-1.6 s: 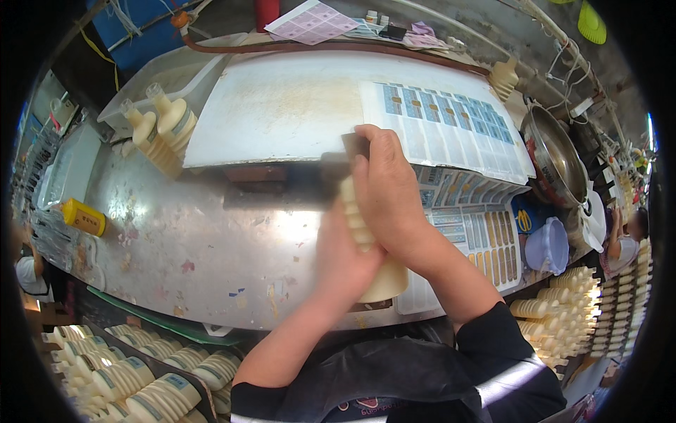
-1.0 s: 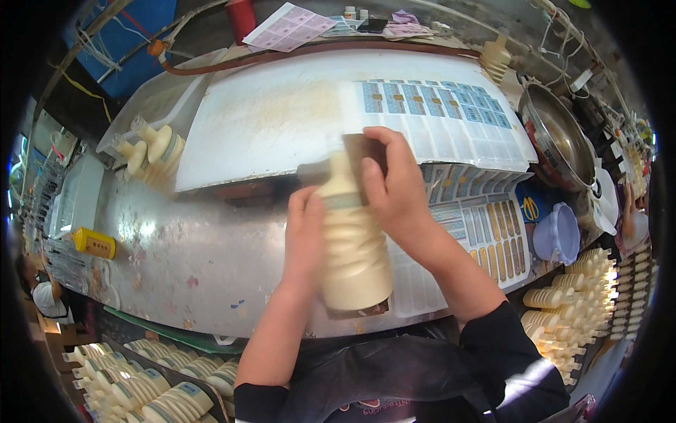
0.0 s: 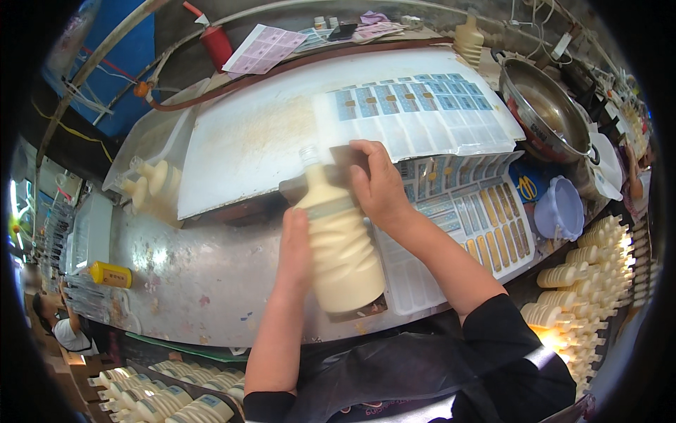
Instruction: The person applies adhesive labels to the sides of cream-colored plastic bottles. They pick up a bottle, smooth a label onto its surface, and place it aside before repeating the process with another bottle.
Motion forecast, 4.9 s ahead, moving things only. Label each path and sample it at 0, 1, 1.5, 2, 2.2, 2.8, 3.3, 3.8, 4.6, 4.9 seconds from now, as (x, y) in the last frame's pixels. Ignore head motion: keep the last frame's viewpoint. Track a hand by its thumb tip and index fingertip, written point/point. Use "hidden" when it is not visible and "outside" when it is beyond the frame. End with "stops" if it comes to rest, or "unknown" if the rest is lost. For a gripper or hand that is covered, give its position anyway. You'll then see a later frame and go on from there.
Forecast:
flat brown scraper: (349, 164) (354, 196) (319, 196) (441, 161) (453, 145) (475, 198) (447, 253) (400, 322) (393, 313) (396, 313)
blue barcode label: hidden hidden hidden hidden (455, 99) (460, 151) (344, 291) (352, 289) stops
left hand: (295, 210)/(311, 205) (345, 251)/(296, 214) (352, 250)/(295, 212) (341, 274)/(296, 236) (341, 275)/(295, 237) (337, 282)/(302, 253) (329, 283)/(308, 255) (332, 284)/(306, 257) (344, 289)/(307, 258) (335, 288)/(304, 257)
right hand: (356, 169)/(354, 143) (358, 205)/(354, 184) (324, 205)/(322, 192) (445, 121)/(444, 117) (452, 119)/(451, 117) (465, 164)/(464, 156) (370, 302)/(353, 286) (379, 294)/(381, 266) (363, 282)/(378, 245) (364, 283)/(373, 250)

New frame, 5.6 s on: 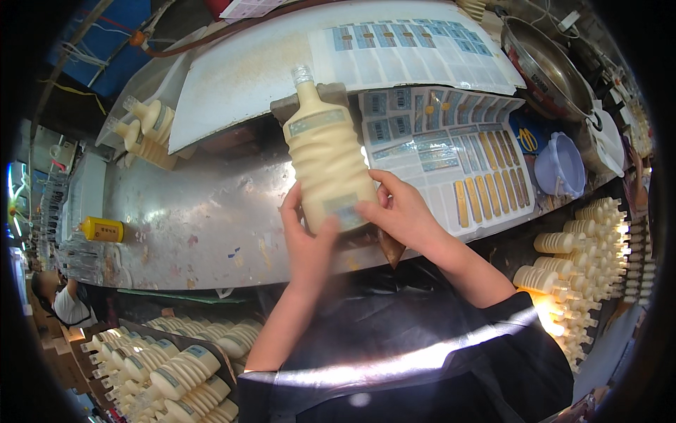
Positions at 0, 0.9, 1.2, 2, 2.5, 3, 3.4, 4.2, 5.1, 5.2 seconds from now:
flat brown scraper: (390, 246) (388, 247) (390, 240) (334, 219) (354, 206) (372, 195) (351, 214) (341, 219) (386, 184) (389, 170)
left hand: (332, 218)/(298, 184) (337, 218)/(299, 185) (338, 217)/(299, 184) (314, 204)/(300, 184) (291, 199)/(301, 181) (333, 203)/(300, 183) (324, 197)/(295, 179) (309, 195)/(299, 178) (328, 204)/(304, 185) (326, 204)/(302, 186)
right hand: (357, 209)/(367, 175) (353, 211)/(370, 175) (364, 194)/(368, 176) (358, 245)/(347, 232) (336, 258)/(325, 246) (378, 200)/(377, 176) (372, 207)/(363, 205) (359, 242)/(348, 228) (388, 185)/(392, 166) (387, 163)/(391, 142)

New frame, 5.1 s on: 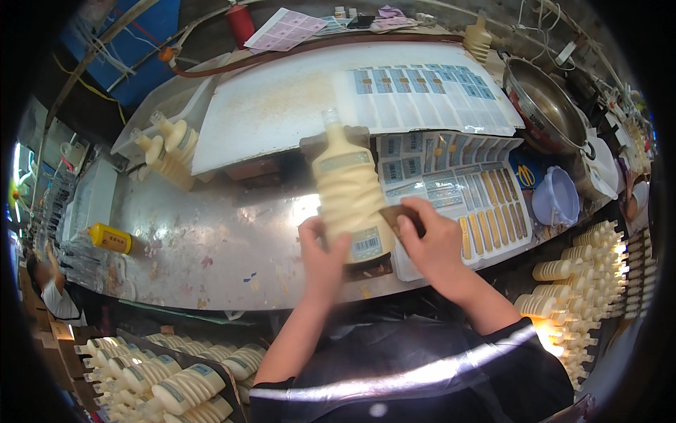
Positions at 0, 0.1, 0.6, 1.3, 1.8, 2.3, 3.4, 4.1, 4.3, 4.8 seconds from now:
cream ribbed plastic bottle: (350, 196) (349, 196) (351, 204) (341, 197) (352, 197) (354, 221) (128, 171) (141, 166) stops
flat brown scraper: (399, 219) (403, 207) (376, 179) (399, 168) (405, 224) (419, 258) (512, 259) (525, 309) (526, 320) (529, 343)
left hand: (344, 236)/(322, 218) (343, 236)/(320, 218) (345, 244)/(321, 227) (349, 257)/(334, 235) (316, 169)/(316, 156) (326, 215)/(314, 192) (125, 171)/(119, 176) (110, 147)/(106, 139) (127, 126)/(128, 116) (295, 159)/(300, 149)
right hand: (402, 220)/(405, 203) (402, 200)/(405, 181) (380, 164)/(383, 157) (404, 155)/(400, 145) (374, 191)/(367, 190) (391, 242)/(369, 198) (511, 223)/(506, 219) (535, 334)/(538, 335) (527, 337)/(528, 342) (540, 329)/(543, 331)

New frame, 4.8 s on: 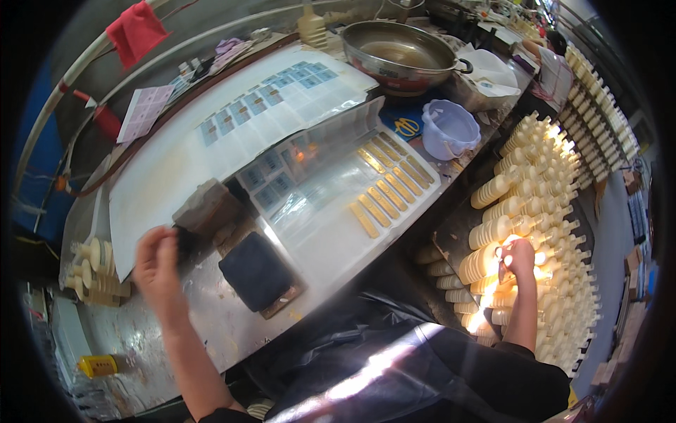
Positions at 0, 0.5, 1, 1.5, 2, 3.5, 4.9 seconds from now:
cream ribbed plastic bottle: (485, 261) (325, 251) (243, 243) (238, 247) (231, 246) stops
flat brown scraper: (502, 271) (406, 216) (295, 259) (335, 233) (387, 262) hidden (341, 272)
narrow blue-gold strip label: hidden hidden (362, 215) (362, 215) (362, 215) (339, 224) (279, 253)
left hand: (171, 237)/(170, 227) (331, 285)/(314, 227) (238, 245)/(218, 236) (240, 264)/(196, 249) (254, 281)/(212, 258) (340, 283)/(339, 270) (261, 255)/(266, 254)
right hand: (504, 253)/(510, 253) (347, 190)/(329, 172) (250, 242)/(250, 214) (306, 206)/(302, 201) (370, 232)/(364, 224) (357, 255)/(347, 241) (313, 251)/(308, 250)

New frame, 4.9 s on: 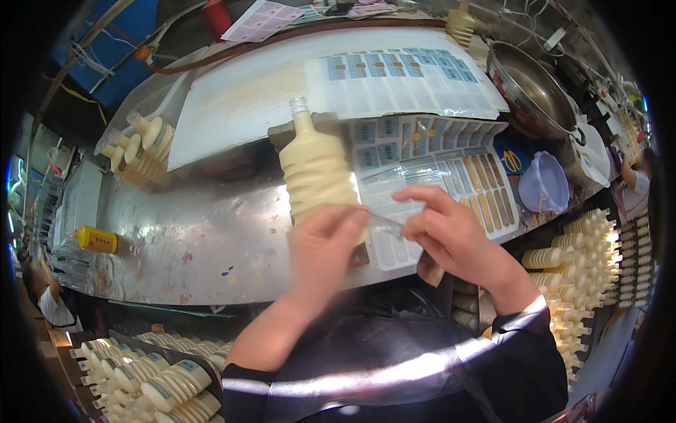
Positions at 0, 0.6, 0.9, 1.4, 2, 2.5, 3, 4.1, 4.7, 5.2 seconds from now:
flat brown scraper: (431, 268) (377, 178) (378, 177) (373, 197) (375, 193) (375, 195) (372, 196) (371, 210) (368, 199) (373, 191)
narrow blue-gold strip label: (382, 221) (313, 156) (317, 156) (317, 158) (318, 159) (318, 159) (315, 159) (308, 161) (311, 161) (315, 161)
left hand: (358, 213)/(362, 214) (285, 159)/(286, 158) (289, 156)/(290, 153) (293, 158)/(289, 151) (281, 163)/(289, 153) (299, 158)/(297, 152) (287, 160)/(294, 153) (295, 186)/(289, 161) (281, 170)/(280, 157) (286, 166)/(284, 157)
right hand: (412, 233)/(411, 231) (350, 146)/(346, 142) (354, 149)/(349, 145) (336, 148)/(334, 147) (339, 146)/(335, 145) (336, 152)/(338, 146) (335, 151)/(337, 145) (344, 155)/(332, 139) (337, 148)/(331, 147) (338, 146)/(334, 146)

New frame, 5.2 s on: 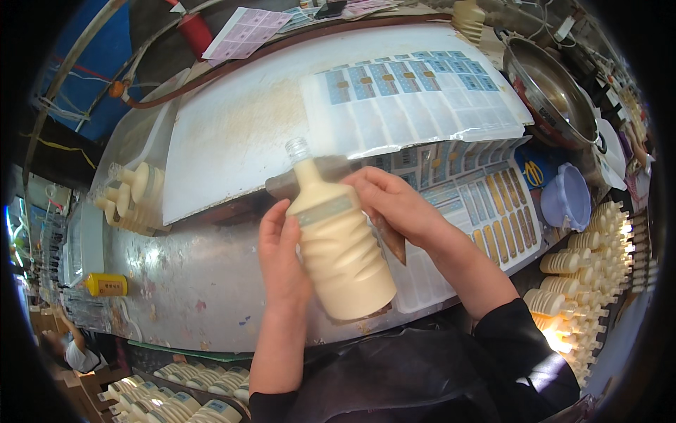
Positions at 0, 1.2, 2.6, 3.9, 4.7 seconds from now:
flat brown scraper: (392, 239) (358, 158) (338, 170) (308, 162) (348, 158)
narrow blue-gold strip label: (324, 210) (330, 207) (333, 204) (314, 209) (306, 202)
left hand: (291, 217)/(288, 203) (307, 228)/(296, 204) (319, 209)/(304, 201) (291, 214)/(304, 198) (274, 211)/(298, 200)
right hand: (350, 191)/(345, 187) (365, 161)/(364, 133) (348, 169)/(344, 134) (318, 173)/(317, 140) (356, 170)/(357, 137)

